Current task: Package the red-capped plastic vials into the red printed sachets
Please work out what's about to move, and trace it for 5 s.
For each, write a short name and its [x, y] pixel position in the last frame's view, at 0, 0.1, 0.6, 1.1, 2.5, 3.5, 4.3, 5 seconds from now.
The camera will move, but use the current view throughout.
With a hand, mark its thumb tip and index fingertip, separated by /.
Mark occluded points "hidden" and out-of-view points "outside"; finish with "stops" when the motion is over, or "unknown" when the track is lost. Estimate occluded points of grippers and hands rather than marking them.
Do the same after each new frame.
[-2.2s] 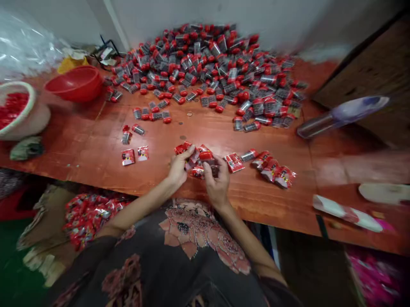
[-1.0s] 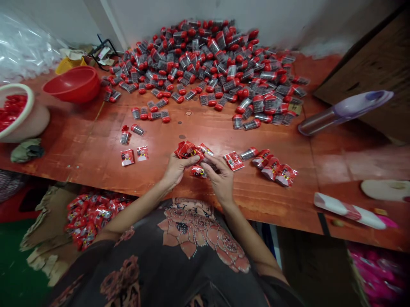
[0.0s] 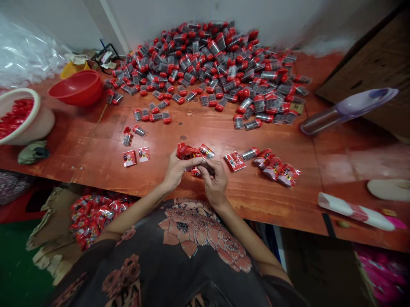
bunch of red printed sachets: [184, 152] [185, 152] [173, 148] [178, 150] [179, 152] [183, 156] [175, 154] [185, 159]
left hand: [202, 158]/[195, 155] [203, 159]/[195, 155] [188, 148]/[182, 149] [193, 153]/[184, 154] [196, 158]/[184, 152] [201, 163]/[192, 153] [191, 151]/[183, 156] [201, 163]/[191, 157]

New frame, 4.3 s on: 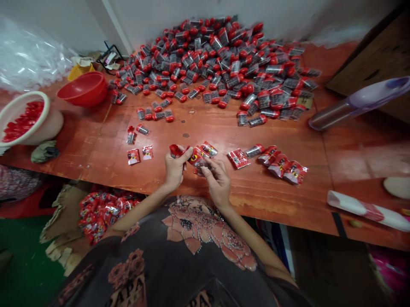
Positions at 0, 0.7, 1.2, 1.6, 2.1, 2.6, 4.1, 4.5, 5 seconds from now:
bunch of red printed sachets: [177, 151] [187, 155] [186, 153] [182, 150] [185, 146] [178, 146] [175, 151] stops
red-capped plastic vial: [201, 162] [204, 160] [204, 153] [199, 155] hidden hidden hidden hidden hidden
red-capped plastic vial: [258, 121] [258, 121] [258, 121] [258, 121] [258, 121] [255, 122] [201, 155] stops
red printed sachet: [196, 157] [197, 155] [202, 151] [199, 154] [205, 155] [205, 155] hidden hidden hidden
left hand: [192, 147]/[185, 153] [203, 160]/[193, 154] [196, 154]/[190, 152] [191, 151]/[186, 146] [193, 145]/[191, 144] [188, 146]/[183, 146] [185, 144]/[184, 148] [184, 142]/[184, 149] [184, 145]/[182, 151]
right hand: [205, 169]/[205, 158] [204, 168]/[206, 158] [205, 160]/[206, 155] [197, 160]/[198, 149] [229, 130]/[226, 127] [248, 127]/[257, 118] [199, 161]/[201, 148] [198, 162]/[200, 150] [196, 164]/[198, 152]

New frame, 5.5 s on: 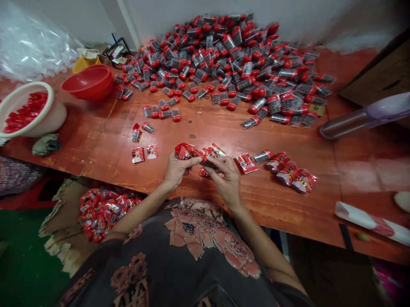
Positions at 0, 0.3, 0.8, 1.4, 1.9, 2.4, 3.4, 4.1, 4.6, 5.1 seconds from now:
bunch of red printed sachets: [182, 152] [181, 155] [183, 154] [189, 156] [190, 156] [187, 156] [190, 152] [189, 145] [184, 148] [182, 148]
red-capped plastic vial: [208, 161] [209, 163] [210, 162] [209, 161] [210, 161] [209, 162] [209, 151] hidden hidden hidden
red-capped plastic vial: [252, 122] [252, 122] [252, 122] [252, 122] [252, 122] [252, 122] [252, 122] [251, 121] [211, 149] [204, 158]
red printed sachet: [192, 152] [192, 155] [197, 155] [199, 150] [201, 152] [203, 155] [205, 151] [209, 154] hidden hidden
left hand: [201, 158]/[194, 150] [202, 161]/[195, 149] [204, 161]/[197, 147] [208, 161]/[201, 162] [210, 161]/[202, 162] [204, 159]/[199, 160] [201, 153]/[197, 146] [200, 143]/[195, 144] [193, 143]/[189, 144] [197, 146]/[192, 146]
right hand: [209, 167]/[207, 156] [208, 167]/[207, 156] [211, 167]/[210, 159] [210, 167]/[213, 161] [212, 168]/[215, 162] [208, 167]/[209, 153] [205, 154]/[202, 148] [243, 118]/[246, 118] [211, 154]/[212, 136] [207, 160]/[204, 148]

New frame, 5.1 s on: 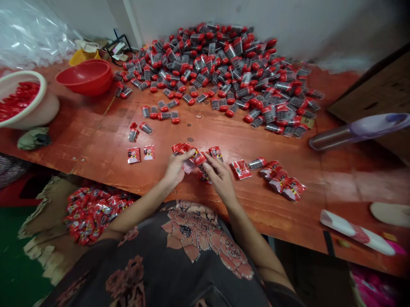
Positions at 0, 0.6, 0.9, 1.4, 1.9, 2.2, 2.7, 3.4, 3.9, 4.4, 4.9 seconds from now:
bunch of red printed sachets: [181, 151] [185, 153] [185, 154] [184, 155] [185, 152] [188, 155] [189, 154] [187, 145] [180, 141] [178, 144] [179, 144]
red-capped plastic vial: [202, 162] [208, 162] [210, 161] [210, 161] [206, 161] [205, 159] [203, 157] [203, 145] hidden hidden hidden
red-capped plastic vial: [232, 111] [232, 111] [232, 111] [232, 111] [232, 111] [232, 111] [232, 111] [232, 111] [232, 109] [213, 135] [204, 150]
red printed sachet: [191, 152] [193, 153] [194, 154] [196, 155] [196, 152] [200, 154] [198, 154] [199, 145] [202, 145] [202, 145] hidden
left hand: [196, 150]/[191, 149] [204, 160]/[197, 151] [204, 162]/[197, 151] [204, 163]/[197, 150] [204, 159]/[198, 156] [204, 160]/[199, 156] [204, 160]/[200, 158] [198, 146]/[195, 143] [191, 139]/[187, 138] [187, 139]/[185, 139] [191, 139]/[187, 141]
right hand: [205, 165]/[203, 153] [206, 169]/[207, 161] [208, 168]/[211, 161] [207, 167]/[211, 158] [206, 167]/[211, 160] [204, 167]/[207, 155] [203, 164]/[204, 156] [200, 151]/[196, 143] [233, 111]/[227, 107] [211, 137]/[208, 132] [205, 154]/[201, 145]

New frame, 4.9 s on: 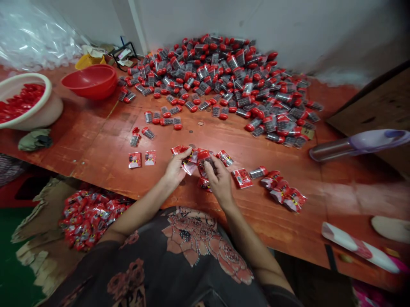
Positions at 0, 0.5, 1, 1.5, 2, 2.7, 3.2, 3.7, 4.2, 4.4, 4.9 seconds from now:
bunch of red printed sachets: [181, 152] [182, 153] [185, 154] [184, 156] [184, 158] [190, 159] [189, 162] [191, 158] [188, 151] [183, 149] [182, 152]
red-capped plastic vial: [206, 159] [207, 161] [206, 166] [208, 167] [208, 167] [208, 166] [207, 167] [208, 165] hidden hidden hidden
red-capped plastic vial: [253, 125] [253, 125] [253, 125] [253, 125] [253, 125] [253, 125] [253, 125] [253, 125] [259, 120] [237, 129] [210, 158]
red printed sachet: hidden hidden [194, 154] [195, 157] [194, 158] [200, 159] [202, 163] [204, 163] [210, 163] [210, 163] hidden
left hand: [194, 147]/[190, 149] [195, 149]/[190, 150] [204, 159]/[196, 149] [204, 165]/[197, 152] [205, 166]/[197, 151] [208, 166]/[202, 161] [203, 166]/[198, 163] [202, 162]/[198, 152] [196, 150]/[194, 148] [192, 150]/[190, 147] [194, 146]/[191, 148]
right hand: [207, 163]/[203, 153] [207, 167]/[203, 155] [206, 169]/[205, 159] [208, 171]/[206, 163] [210, 172]/[209, 164] [206, 174]/[208, 159] [205, 173]/[208, 167] [206, 167]/[207, 154] [253, 124]/[247, 120] [239, 128]/[236, 129] [212, 160]/[209, 153]

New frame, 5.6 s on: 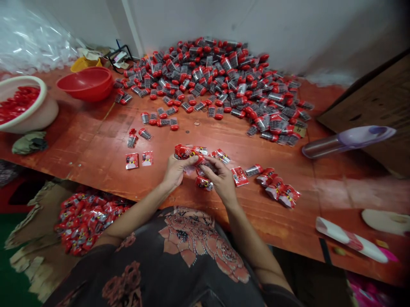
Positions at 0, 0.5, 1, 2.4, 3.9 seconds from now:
bunch of red printed sachets: [181, 153] [185, 153] [181, 153] [179, 161] [185, 163]
red printed sachet: [190, 153] [195, 150] [192, 150] [192, 157] [204, 162]
left hand: [198, 156]/[192, 147] [202, 162]/[195, 154] [199, 158]/[193, 154] [197, 163]/[187, 152] [195, 162]/[192, 162]
right hand: [203, 167]/[202, 157] [204, 169]/[204, 159] [202, 171]/[204, 157] [200, 175]/[202, 161] [209, 167]/[212, 162]

